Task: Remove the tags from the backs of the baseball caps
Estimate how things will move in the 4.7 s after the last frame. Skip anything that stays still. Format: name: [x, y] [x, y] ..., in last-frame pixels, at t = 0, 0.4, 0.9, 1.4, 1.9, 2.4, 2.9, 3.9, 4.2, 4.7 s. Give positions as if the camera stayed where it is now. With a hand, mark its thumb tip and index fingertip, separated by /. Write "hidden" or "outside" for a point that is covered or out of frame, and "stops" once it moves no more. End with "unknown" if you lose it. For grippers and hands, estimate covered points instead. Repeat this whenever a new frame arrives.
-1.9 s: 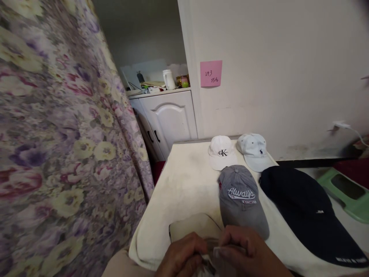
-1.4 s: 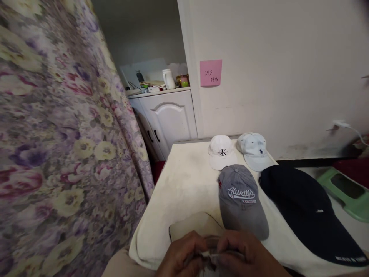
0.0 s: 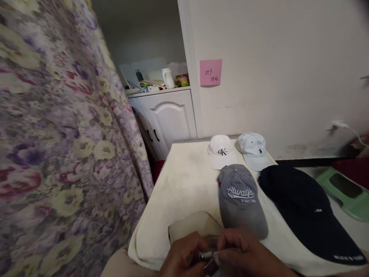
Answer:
left hand: [210, 268]/[205, 265] [213, 265]/[205, 265] [214, 267]/[205, 266] [212, 265]/[204, 266] [212, 259]/[209, 262] [215, 258]/[209, 263] [215, 254]/[207, 262] [216, 262]/[208, 264] [215, 265]/[210, 267] [217, 259]/[209, 267]
right hand: [218, 259]/[223, 263] [219, 254]/[224, 260] [216, 252]/[220, 260] [216, 257]/[220, 264] [219, 255]/[225, 263] [219, 250]/[223, 260] [220, 254]/[223, 263] [223, 261]/[224, 270] [224, 266]/[225, 273] [230, 263]/[224, 258]

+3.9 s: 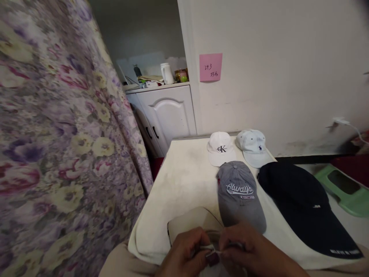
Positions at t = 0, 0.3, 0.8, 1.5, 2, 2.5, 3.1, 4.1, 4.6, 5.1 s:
left hand: [215, 256]/[207, 259] [214, 259]/[208, 261] [215, 254]/[208, 261] [214, 253]/[209, 262] [217, 254]/[211, 260] [217, 253]/[212, 262] [218, 253]/[212, 261] [220, 255]/[218, 268] [221, 255]/[217, 268] [219, 254]/[215, 266]
right hand: [222, 256]/[222, 264] [222, 260]/[223, 267] [228, 257]/[222, 252] [224, 254]/[219, 257] [227, 258]/[221, 259] [227, 255]/[223, 259] [227, 255]/[222, 260] [227, 257]/[223, 261] [229, 255]/[227, 258] [226, 253]/[224, 258]

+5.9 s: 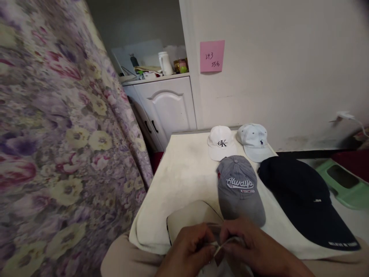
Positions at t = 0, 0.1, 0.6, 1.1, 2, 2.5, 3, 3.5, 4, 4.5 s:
beige baseball cap: [206, 238] [206, 238] [205, 239] [205, 239] [205, 240] [210, 241] stops
left hand: [221, 249]/[217, 261] [220, 249]/[216, 260] [219, 248]/[214, 259] [216, 248]/[212, 258] [216, 245]/[214, 253] [215, 233]/[212, 244] [220, 236]/[212, 245] [212, 237]/[208, 247] [212, 239]/[206, 246] [220, 240]/[217, 249]
right hand: [225, 249]/[224, 255] [225, 249]/[223, 255] [226, 250]/[225, 254] [224, 250]/[224, 254] [219, 259]/[219, 257] [225, 251]/[227, 250] [227, 247]/[217, 232] [230, 243]/[222, 240] [229, 245]/[222, 238] [229, 248]/[221, 237]

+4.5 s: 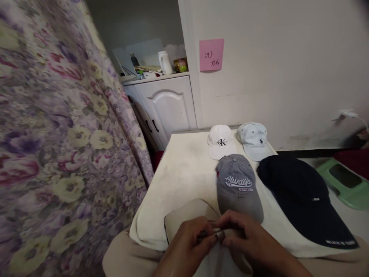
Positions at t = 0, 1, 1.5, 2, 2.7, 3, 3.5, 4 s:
left hand: [215, 238]/[212, 246] [218, 244]/[213, 247] [217, 250]/[210, 253] [217, 250]/[211, 249] [217, 247]/[211, 251] [216, 249]/[212, 251] [218, 244]/[208, 249] [220, 244]/[217, 237]
right hand: [224, 245]/[217, 234] [221, 241]/[222, 243] [220, 236]/[219, 237] [219, 232]/[219, 234] [219, 233]/[218, 234] [219, 234]/[218, 234] [218, 234]/[218, 233] [219, 235]/[220, 237]

